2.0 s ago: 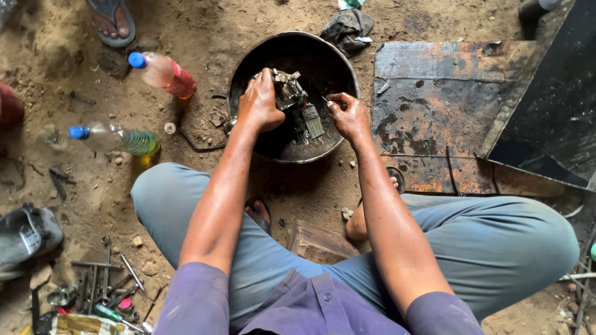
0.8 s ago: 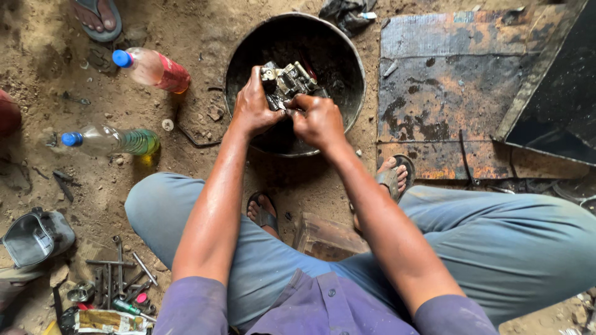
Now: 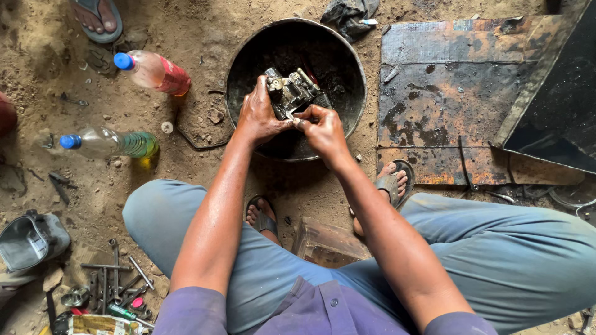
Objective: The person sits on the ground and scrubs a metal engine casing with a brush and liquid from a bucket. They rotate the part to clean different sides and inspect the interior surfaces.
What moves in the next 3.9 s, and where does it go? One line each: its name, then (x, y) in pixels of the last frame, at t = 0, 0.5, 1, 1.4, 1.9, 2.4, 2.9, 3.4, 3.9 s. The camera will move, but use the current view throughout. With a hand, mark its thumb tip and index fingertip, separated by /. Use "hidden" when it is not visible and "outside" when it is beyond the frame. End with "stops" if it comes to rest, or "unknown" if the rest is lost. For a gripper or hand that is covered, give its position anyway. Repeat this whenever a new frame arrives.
thin metal scraping tool: (292, 120) (301, 120) (309, 121) (313, 121) (303, 110) hidden hidden hidden hidden
left hand: (298, 120)/(271, 79) (305, 123)/(276, 78) (296, 119)/(283, 81) (304, 124)/(279, 83) (301, 127)/(281, 83) (297, 133)/(282, 84) (300, 136)/(283, 88) (296, 132)/(281, 86) (302, 132)/(284, 82)
right hand: (297, 120)/(294, 117) (320, 116)/(312, 109) (303, 120)/(302, 114) (316, 124)/(311, 118) (310, 124)/(309, 120) (304, 129)/(302, 106) (302, 123)/(299, 118) (302, 124)/(303, 102) (305, 125)/(304, 120)

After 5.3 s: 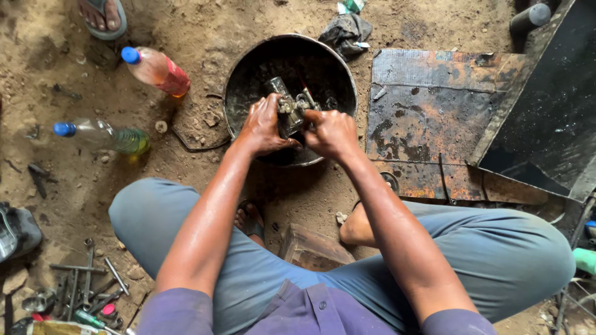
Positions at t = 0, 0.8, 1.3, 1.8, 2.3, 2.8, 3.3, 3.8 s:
right hand: (311, 127)/(304, 119) (305, 129)/(301, 130) (306, 131)/(303, 127) (297, 132)/(293, 116) (302, 138)/(302, 129) (299, 135)/(292, 128) (309, 130)/(301, 136) (299, 132)/(299, 126)

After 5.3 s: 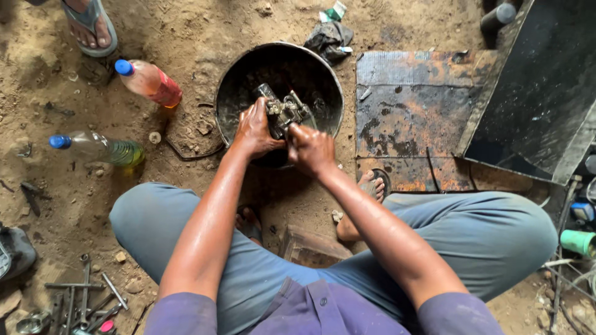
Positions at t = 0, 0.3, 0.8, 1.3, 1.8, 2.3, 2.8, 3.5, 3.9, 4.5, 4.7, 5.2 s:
thin metal scraping tool: hidden hidden (299, 115) (300, 101) hidden hidden hidden hidden hidden hidden hidden hidden
left hand: (288, 145)/(269, 99) (289, 142)/(266, 95) (286, 137)/(264, 94) (283, 135)/(263, 96) (281, 129)/(266, 100) (283, 136)/(275, 104) (282, 145)/(279, 111) (279, 158)/(281, 120) (282, 148)/(281, 113) (284, 153)/(282, 117) stops
right hand: (294, 136)/(292, 137) (297, 135)/(295, 123) (302, 117)/(301, 111) (310, 112)/(304, 100) (299, 129)/(288, 117) (306, 114)/(297, 105) (301, 113)/(297, 102) (310, 123)/(306, 122) (309, 118)/(306, 116) (306, 115)/(302, 111) (305, 119)/(302, 116) (307, 113)/(299, 109)

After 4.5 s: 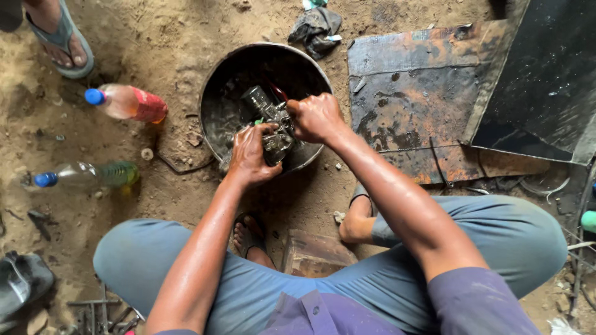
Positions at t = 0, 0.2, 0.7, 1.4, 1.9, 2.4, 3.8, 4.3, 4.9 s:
metal engine casing: (274, 126) (273, 126) (272, 125) (273, 124) (273, 124) (272, 123) (289, 123) (270, 116) (270, 117)
thin metal scraping tool: hidden hidden hidden hidden (292, 119) (292, 117) (281, 64) (288, 111) (285, 107)
left hand: (279, 163)/(272, 127) (280, 164)/(272, 127) (282, 163)/(274, 125) (282, 162)/(271, 124) (285, 160)/(270, 122) (286, 159)/(271, 119) (286, 166)/(285, 124) (272, 148)/(260, 111) (273, 152)/(265, 114)
right hand: (298, 119)/(294, 114) (298, 123)/(294, 119) (299, 116)/(291, 112) (303, 122)/(300, 112) (297, 124)/(296, 123) (296, 121)/(293, 118) (291, 69)/(288, 62) (288, 115)/(287, 108) (294, 109)/(291, 107)

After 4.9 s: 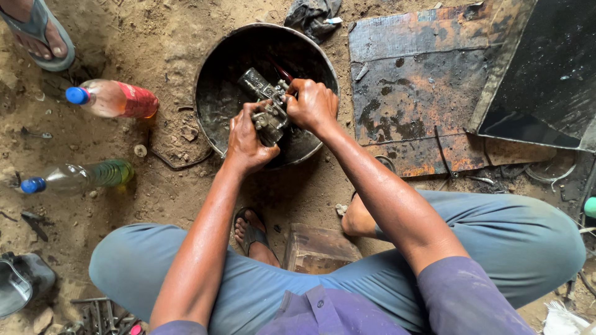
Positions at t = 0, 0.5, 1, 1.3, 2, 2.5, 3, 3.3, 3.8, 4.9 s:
thin metal scraping tool: (285, 96) (285, 96) (286, 96) (287, 95) hidden hidden hidden hidden hidden (300, 66)
left hand: (274, 145)/(263, 105) (276, 142)/(262, 104) (275, 145)/(264, 105) (276, 147)/(266, 104) (276, 148)/(266, 114) (276, 152)/(267, 114) (283, 147)/(272, 104) (285, 145)/(273, 102) (287, 148)/(277, 103) (278, 136)/(262, 96)
right hand: (294, 98)/(291, 96) (287, 97)/(290, 95) (286, 96)/(290, 99) (288, 97)/(292, 95) (288, 87)/(284, 93) (289, 103)/(289, 100) (303, 86)/(287, 79) (301, 82)/(291, 81) (302, 78)/(314, 89) (308, 49)/(285, 49)

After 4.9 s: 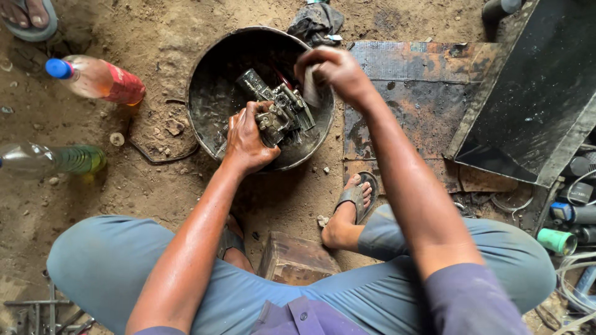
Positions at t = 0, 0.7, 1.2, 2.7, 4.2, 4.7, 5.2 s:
thin metal scraping tool: (310, 82) (318, 77) (292, 90) (306, 95) (309, 97) (305, 96) (305, 89)
right hand: (320, 67)/(297, 63) (301, 89)/(301, 85) (290, 92)/(288, 92) (285, 92)/(288, 94) (289, 103)/(297, 101) stops

